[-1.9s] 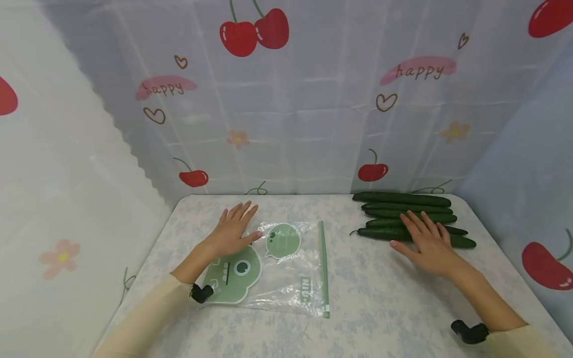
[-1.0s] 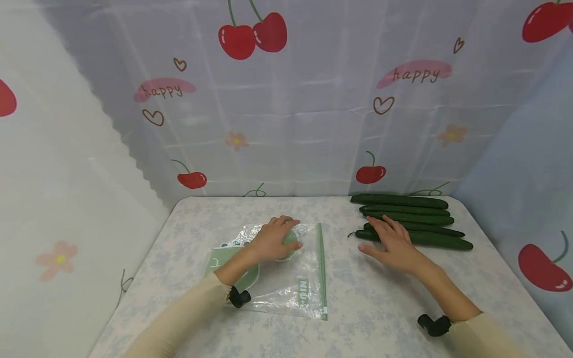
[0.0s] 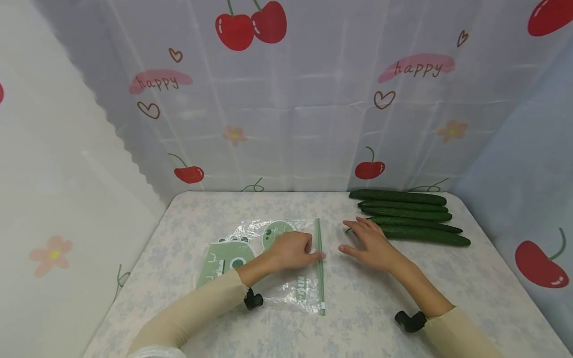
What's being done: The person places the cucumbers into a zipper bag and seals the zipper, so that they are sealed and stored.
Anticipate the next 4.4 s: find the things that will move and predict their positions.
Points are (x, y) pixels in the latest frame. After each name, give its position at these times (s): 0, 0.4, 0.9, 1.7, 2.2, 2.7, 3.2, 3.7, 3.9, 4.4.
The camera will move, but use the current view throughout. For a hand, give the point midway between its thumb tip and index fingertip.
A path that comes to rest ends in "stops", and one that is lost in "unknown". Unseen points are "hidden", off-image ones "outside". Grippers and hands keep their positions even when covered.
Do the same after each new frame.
left hand: (318, 256) (314, 259) (313, 256) (312, 245) (309, 250) (310, 245) (301, 236) stops
right hand: (345, 236) (342, 241) (324, 248) (321, 252) stops

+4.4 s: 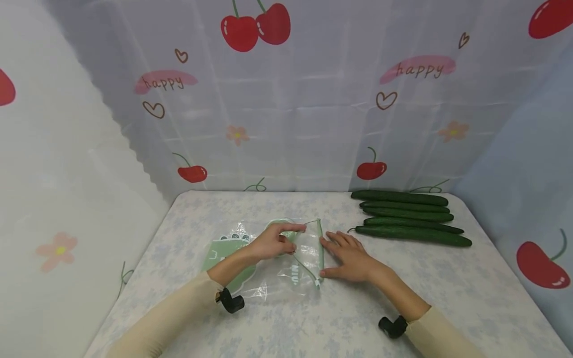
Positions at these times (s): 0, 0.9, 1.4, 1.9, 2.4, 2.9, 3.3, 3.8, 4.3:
right hand: (323, 254) (338, 248) (374, 241) (407, 237) (445, 236) (459, 241) (464, 242) stops

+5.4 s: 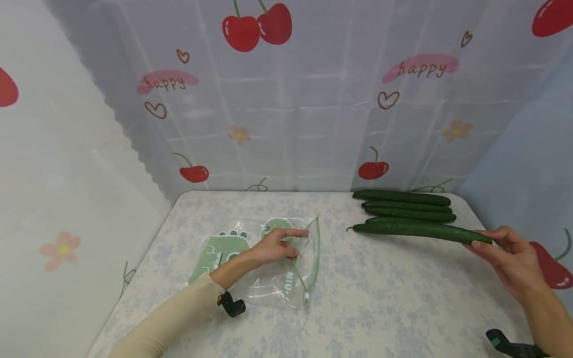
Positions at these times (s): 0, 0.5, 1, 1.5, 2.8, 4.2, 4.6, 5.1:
clear zipper bag with green cartoon print: (256, 262) (255, 262) (257, 262) (259, 261) (269, 261) stops
long green cucumber with curly stem: (422, 230) (404, 230) (386, 233) (369, 229) (324, 229) (304, 228) (304, 232) (303, 234)
left hand: (306, 243) (306, 243) (307, 244) (308, 242) (316, 237) (322, 238) (325, 245) (325, 246)
right hand: (481, 242) (464, 238) (445, 239) (423, 237) (378, 237) (351, 236) (348, 242) (344, 247)

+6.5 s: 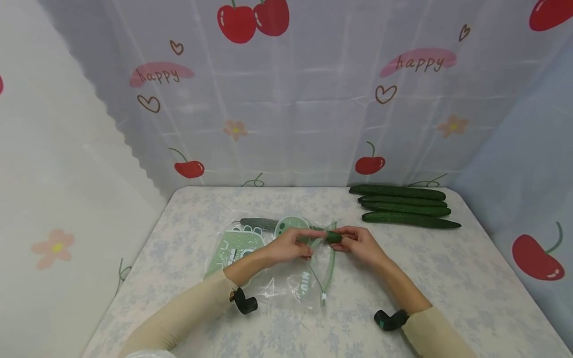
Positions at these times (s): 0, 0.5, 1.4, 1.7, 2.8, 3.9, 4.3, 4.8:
long green cucumber with curly stem: (292, 228) (282, 226) stops
right hand: (340, 236) (335, 237) (346, 236) (377, 232) (455, 220) (457, 230) (459, 230) (462, 228)

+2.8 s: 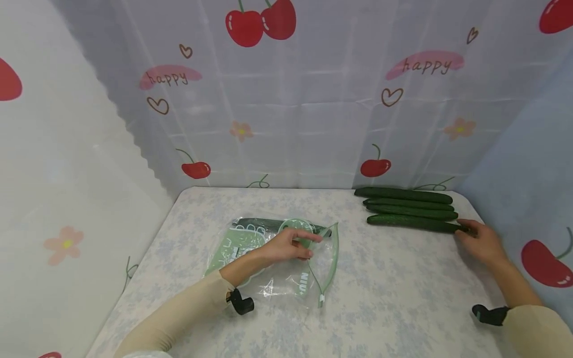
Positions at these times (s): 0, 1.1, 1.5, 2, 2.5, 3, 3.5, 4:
long green cucumber: (417, 223) (418, 223) (419, 223) (419, 219) (413, 227) (402, 236) (383, 243) (361, 242)
right hand: (462, 224) (464, 234) (466, 234) (469, 232) (465, 239) (454, 246) (432, 249) (410, 249)

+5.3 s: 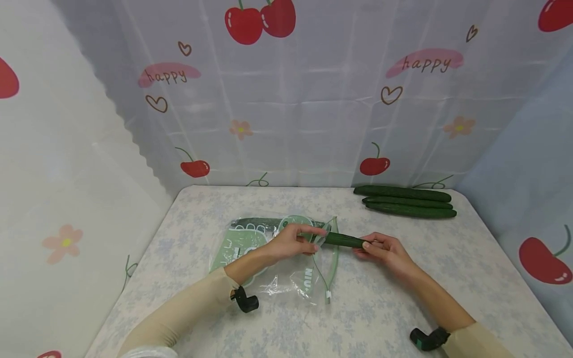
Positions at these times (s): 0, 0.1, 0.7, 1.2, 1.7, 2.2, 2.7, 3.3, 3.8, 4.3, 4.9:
long green cucumber: (320, 237) (316, 236) (303, 234) (295, 233) (289, 233) (288, 232) stops
right hand: (363, 244) (360, 244) (346, 240) (339, 240) (332, 242) (334, 242) (335, 242) (334, 243) (359, 240) (391, 231) (440, 211)

